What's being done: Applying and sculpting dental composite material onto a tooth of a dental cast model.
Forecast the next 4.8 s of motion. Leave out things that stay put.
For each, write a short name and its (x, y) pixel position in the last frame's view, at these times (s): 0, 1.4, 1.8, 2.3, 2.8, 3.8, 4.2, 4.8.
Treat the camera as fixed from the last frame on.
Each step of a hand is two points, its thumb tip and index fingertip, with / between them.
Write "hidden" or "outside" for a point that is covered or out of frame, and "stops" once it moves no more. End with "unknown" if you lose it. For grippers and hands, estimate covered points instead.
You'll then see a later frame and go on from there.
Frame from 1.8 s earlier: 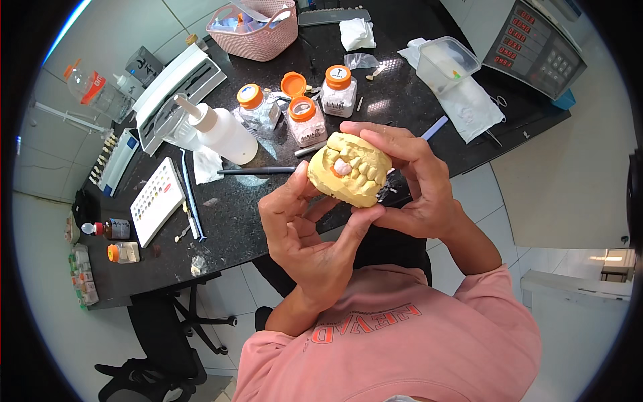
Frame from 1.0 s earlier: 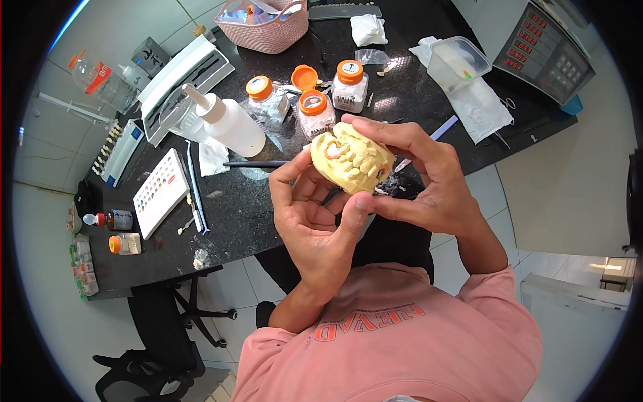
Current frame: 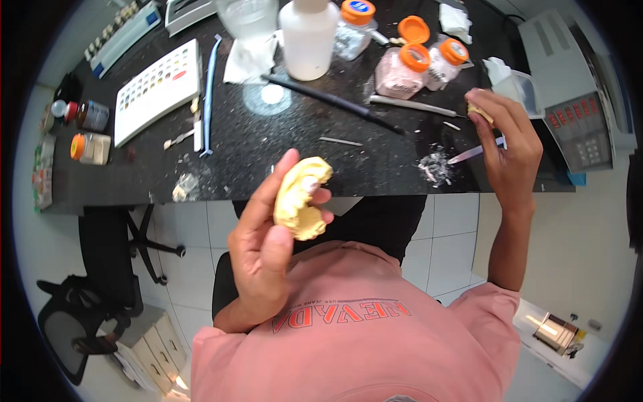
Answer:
yellow dental cast with white crown: (298, 198) (363, 169) (412, 158) stops
silver craft knife: (415, 106) (451, 213) (473, 210) (462, 209) stops
left hand: (287, 222)/(288, 154) (391, 201)/(367, 126) (409, 182)/(399, 118) (429, 181)/(393, 118) (431, 184)/(396, 119) (426, 187)/(395, 120) (428, 192)/(400, 119) (428, 196)/(402, 120)
right hand: (475, 113)/(477, 89) (417, 206)/(449, 187) (455, 208)/(470, 189) (434, 199)/(455, 184) (430, 205)/(450, 186) (435, 201)/(454, 183) stops

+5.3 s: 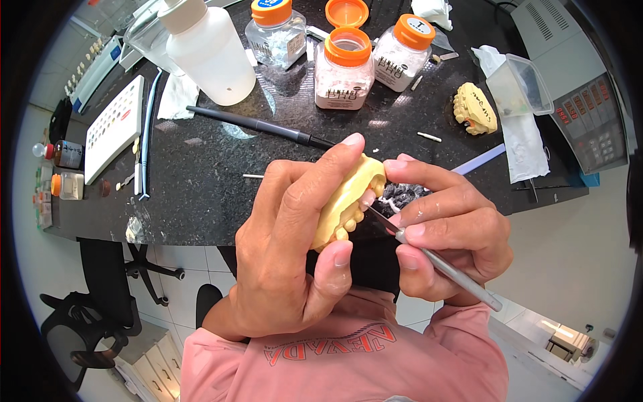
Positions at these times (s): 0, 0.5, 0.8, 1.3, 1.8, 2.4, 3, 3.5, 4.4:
yellow dental cast with white crown: (348, 200) (348, 199) (346, 198) (295, 239) (308, 278) (316, 266) (324, 247) (302, 263) (394, 224)
silver craft knife: (435, 257) (435, 257) (437, 255) (481, 248) (419, 258) (456, 268) (559, 134) (491, 16) (582, 120)
clear plastic container: (519, 86) (519, 86) (519, 86) (519, 86) (519, 86) (519, 86) (519, 86) (454, 5) (445, 9)
white tissue sheet: (523, 142) (523, 142) (523, 142) (523, 142) (523, 142) (523, 142) (523, 142) (523, 142) (551, 104)
left hand: (362, 253)/(340, 137) (364, 254)/(342, 137) (363, 259)/(339, 136) (250, 274)/(281, 169) (274, 307)/(307, 223) (299, 310)/(299, 193) (320, 307)/(290, 169) (293, 310)/(272, 190) (386, 279)/(366, 133)
right hand: (391, 252)/(416, 228) (392, 247)/(415, 225) (394, 244)/(419, 222) (451, 234)/(473, 220) (416, 259)/(410, 254) (451, 249)/(462, 246) (537, 123)/(549, 103) (486, 29)/(480, 23) (561, 96)/(560, 92)

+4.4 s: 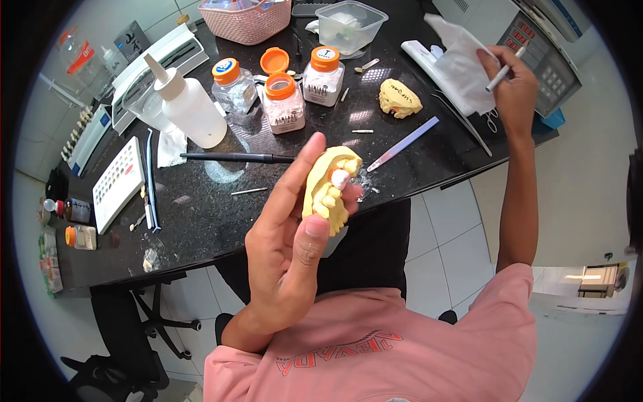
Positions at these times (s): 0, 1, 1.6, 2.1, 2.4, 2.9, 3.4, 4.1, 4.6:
yellow dental cast with white crown: (330, 187) (336, 235) (337, 229) (337, 200) (315, 174) stops
silver craft knife: (507, 66) (418, 167) (418, 167) (493, 81) (461, 165) (396, 192) (394, 201) stops
white tissue sheet: (464, 66) (321, 194) (323, 188) (439, 88) (422, 81) stops
left hand: (320, 211)/(304, 139) (303, 207)/(346, 195) (303, 198)/(344, 188) (346, 233)/(315, 162) (321, 197)/(292, 141) (327, 198)/(296, 144) (325, 200)/(291, 146) (329, 199)/(291, 147) (325, 207)/(299, 141)
right hand: (479, 56)/(480, 52) (365, 204)/(354, 173) (365, 193)/(353, 166) (469, 54)/(466, 45) (442, 176)/(435, 122) (371, 199)/(383, 172) (364, 207)/(375, 183) (362, 205)/(375, 182) (367, 200)/(377, 179)

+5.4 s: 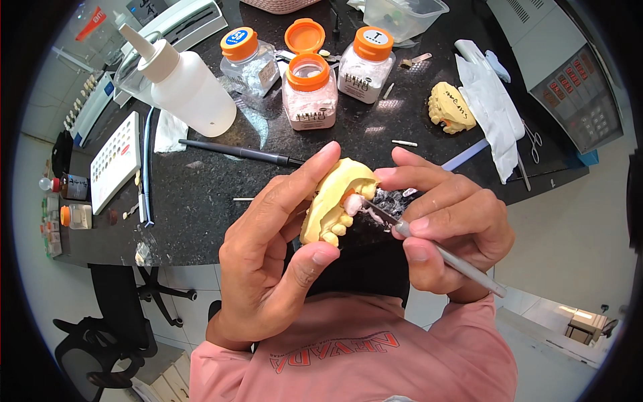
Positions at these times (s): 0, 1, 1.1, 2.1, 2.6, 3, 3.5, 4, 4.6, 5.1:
yellow dental cast with white crown: hidden (335, 202) (335, 202) (335, 201) (335, 201) (333, 200) (333, 200) (333, 201) (333, 201) (323, 206)
silver craft knife: (435, 248) (434, 249) (434, 249) (431, 252) (430, 256) (428, 257) (427, 257) (428, 256) (429, 253) (452, 245)
right hand: (402, 243)/(421, 222) (398, 242)/(419, 223) (399, 241)/(419, 223) (396, 247)/(415, 226) (398, 252)/(417, 232) (392, 251)/(410, 231) (393, 258)/(410, 235) (393, 256)/(411, 233) (394, 246)/(412, 225) (414, 241)/(444, 217)

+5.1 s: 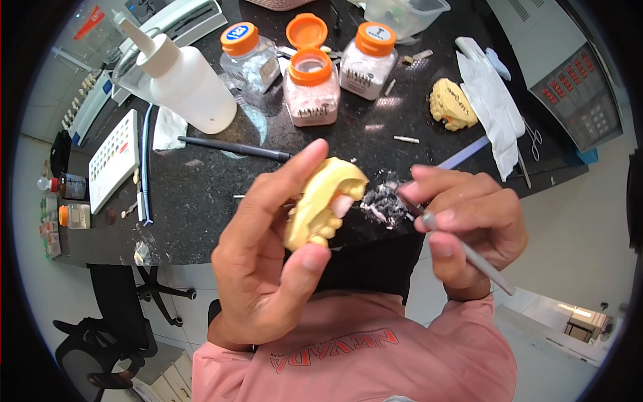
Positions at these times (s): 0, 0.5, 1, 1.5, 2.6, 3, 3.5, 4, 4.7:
yellow dental cast with white crown: (323, 203) (277, 273) (308, 265) (315, 258) (311, 259) (311, 258) (311, 256) (308, 256) (403, 282)
silver craft knife: (455, 242) (430, 264) (467, 262) (466, 273) (408, 294) (405, 294) (404, 293) (398, 298) (499, 243)
left hand: (332, 254)/(297, 150) (265, 316)/(254, 215) (290, 299)/(296, 205) (310, 309)/(281, 201) (327, 309)/(275, 210) (330, 303)/(281, 211) (330, 301)/(286, 213) (317, 308)/(263, 202) (395, 301)/(426, 227)
right hand: (416, 238)/(447, 214) (411, 248)/(414, 245) (434, 260)/(449, 245) (530, 310)/(467, 185) (370, 285)/(388, 271) (369, 286)/(385, 276) (364, 287)/(384, 274) (359, 289)/(376, 279) (462, 230)/(475, 223)

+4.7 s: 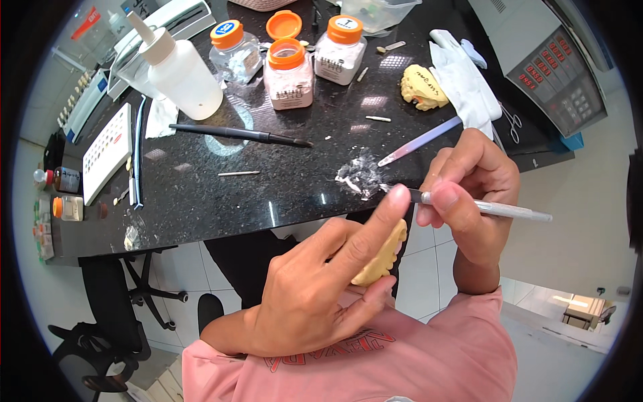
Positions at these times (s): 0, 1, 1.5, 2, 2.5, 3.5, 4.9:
yellow dental cast with white crown: (382, 253) (346, 224) (313, 177) (303, 176) (310, 178) stops
silver craft knife: (472, 204) (451, 195) (423, 203) (454, 198) (402, 211) (403, 215) (394, 225)
left hand: (377, 277)/(397, 193) (301, 224)/(340, 192) (375, 235)/(256, 142) (325, 224)/(286, 121) (312, 222)/(309, 126) (305, 219)/(321, 137) (305, 228)/(309, 135)
right hand: (432, 192)/(446, 188) (383, 203)/(389, 176) (354, 202)/(372, 174) (436, 179)/(436, 148) (375, 220)/(394, 194) (373, 214)/(386, 202) (365, 221)/(381, 209)

